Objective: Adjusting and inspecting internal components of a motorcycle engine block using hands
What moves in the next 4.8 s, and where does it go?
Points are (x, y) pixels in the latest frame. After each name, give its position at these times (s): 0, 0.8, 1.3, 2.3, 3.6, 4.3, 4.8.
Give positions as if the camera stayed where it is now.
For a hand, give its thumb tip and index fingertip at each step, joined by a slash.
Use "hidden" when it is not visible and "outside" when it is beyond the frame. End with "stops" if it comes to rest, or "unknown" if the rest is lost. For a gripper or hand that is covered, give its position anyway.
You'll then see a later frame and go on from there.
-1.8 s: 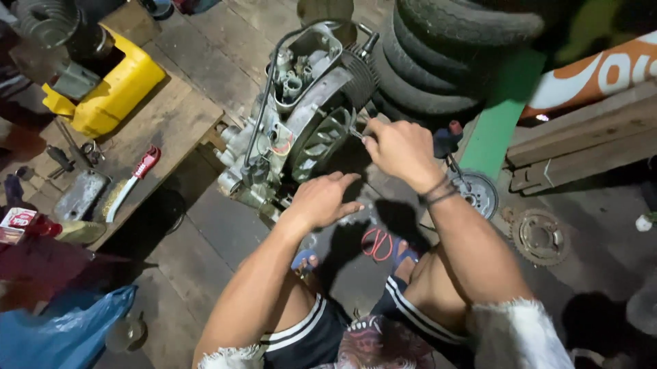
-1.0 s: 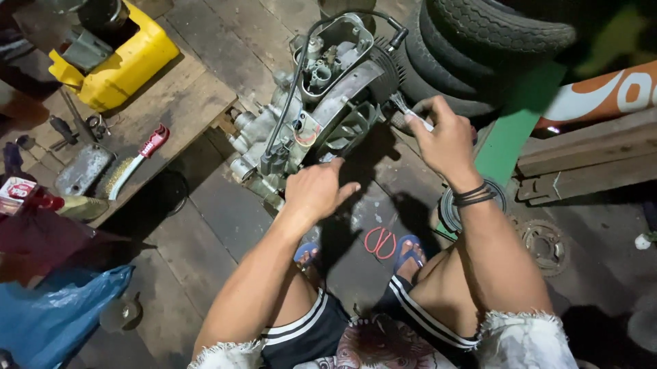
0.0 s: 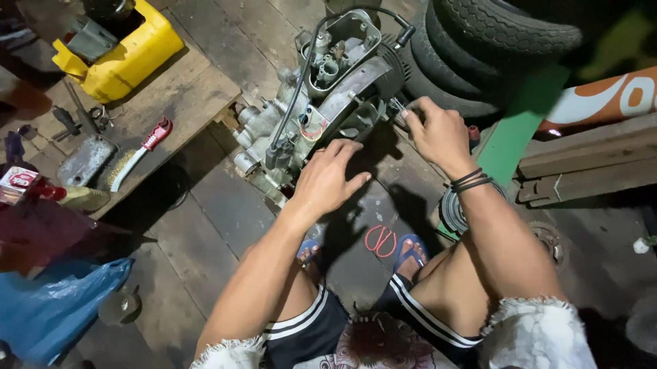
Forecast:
small silver metal hand tool: (400, 109) (384, 118) (381, 118) (388, 119) (388, 118) stops
right hand: (411, 115)/(413, 111) (394, 124)/(399, 120) (390, 125)/(397, 124) (395, 124)/(402, 126) (395, 122)/(402, 122) (400, 114)/(404, 117) (394, 120)/(403, 123)

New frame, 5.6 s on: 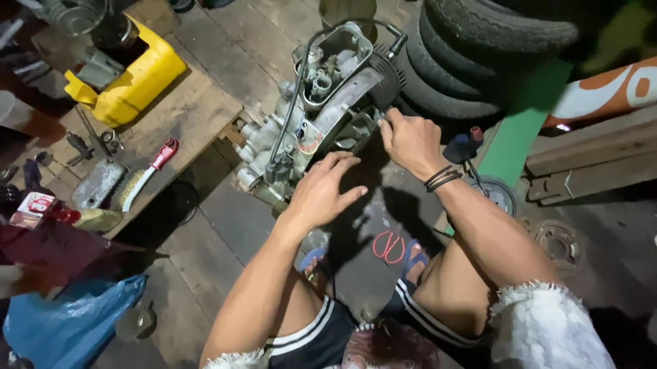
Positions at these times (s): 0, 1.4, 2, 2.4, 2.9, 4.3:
small silver metal hand tool: (380, 119) hidden (481, 91) (361, 119) (328, 125) (402, 90)
left hand: (363, 191)/(359, 160) (265, 192)/(254, 167) (287, 201)/(277, 175) (326, 195)/(323, 174) (336, 194)/(333, 161) (369, 216)/(373, 181)
right hand: (388, 121)/(392, 123) (530, 77)/(518, 74) (485, 93)/(489, 91) (372, 127)/(373, 120) (340, 130)/(348, 131) (406, 99)/(417, 101)

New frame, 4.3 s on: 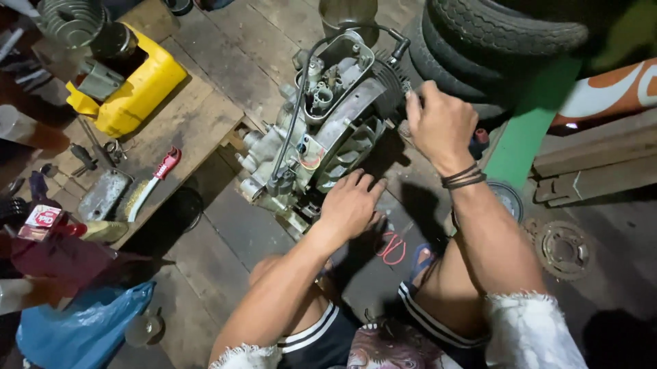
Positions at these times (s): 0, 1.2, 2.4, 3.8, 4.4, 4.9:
small silver metal hand tool: (409, 90) (380, 126) (369, 133) (370, 134) (368, 128) (368, 139)
right hand: (412, 99)/(424, 101) (387, 132)/(397, 132) (375, 135)/(389, 145) (375, 138)/(389, 142) (375, 133)/(389, 138) (374, 142)/(389, 148)

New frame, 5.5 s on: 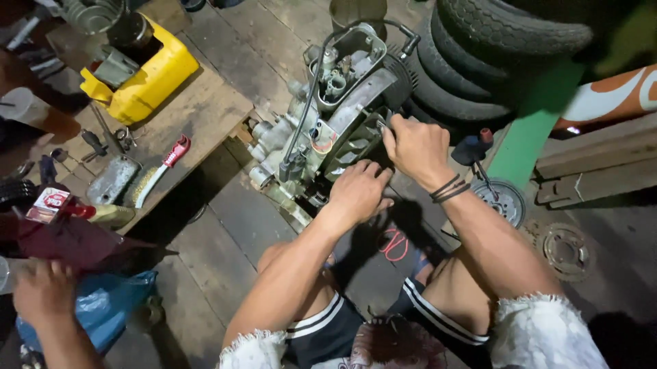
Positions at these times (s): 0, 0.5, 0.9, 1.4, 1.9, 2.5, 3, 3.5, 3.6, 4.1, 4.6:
small silver metal hand tool: (382, 124) (382, 128) (384, 125) (389, 122) (379, 132) (378, 130) (393, 144) (401, 134) (400, 130) (395, 126) (389, 124)
right hand: (386, 124)/(401, 136) (388, 131)/(401, 137) (390, 129)/(403, 135) (396, 125)/(407, 134) (386, 135)/(399, 141) (384, 134)/(394, 141) (401, 149)/(408, 148) (407, 141)/(411, 145) (406, 142)/(416, 142) (403, 133)/(407, 136) (397, 135)/(398, 138)

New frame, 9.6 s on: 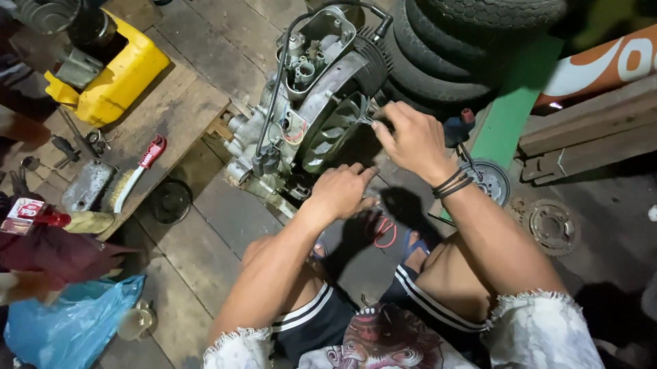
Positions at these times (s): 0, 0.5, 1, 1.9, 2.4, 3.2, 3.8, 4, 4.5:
small silver metal hand tool: (368, 121) (359, 116) (365, 128) (360, 148) (364, 119) (365, 118) (371, 133) (365, 121) (369, 126)
right hand: (376, 125)/(386, 121) (368, 119)/(366, 110) (374, 126)/(380, 129) (372, 151)/(371, 147) (368, 125)/(374, 123) (377, 125)/(381, 119) (379, 137)/(385, 133) (373, 124)/(378, 125) (379, 130)/(384, 127)

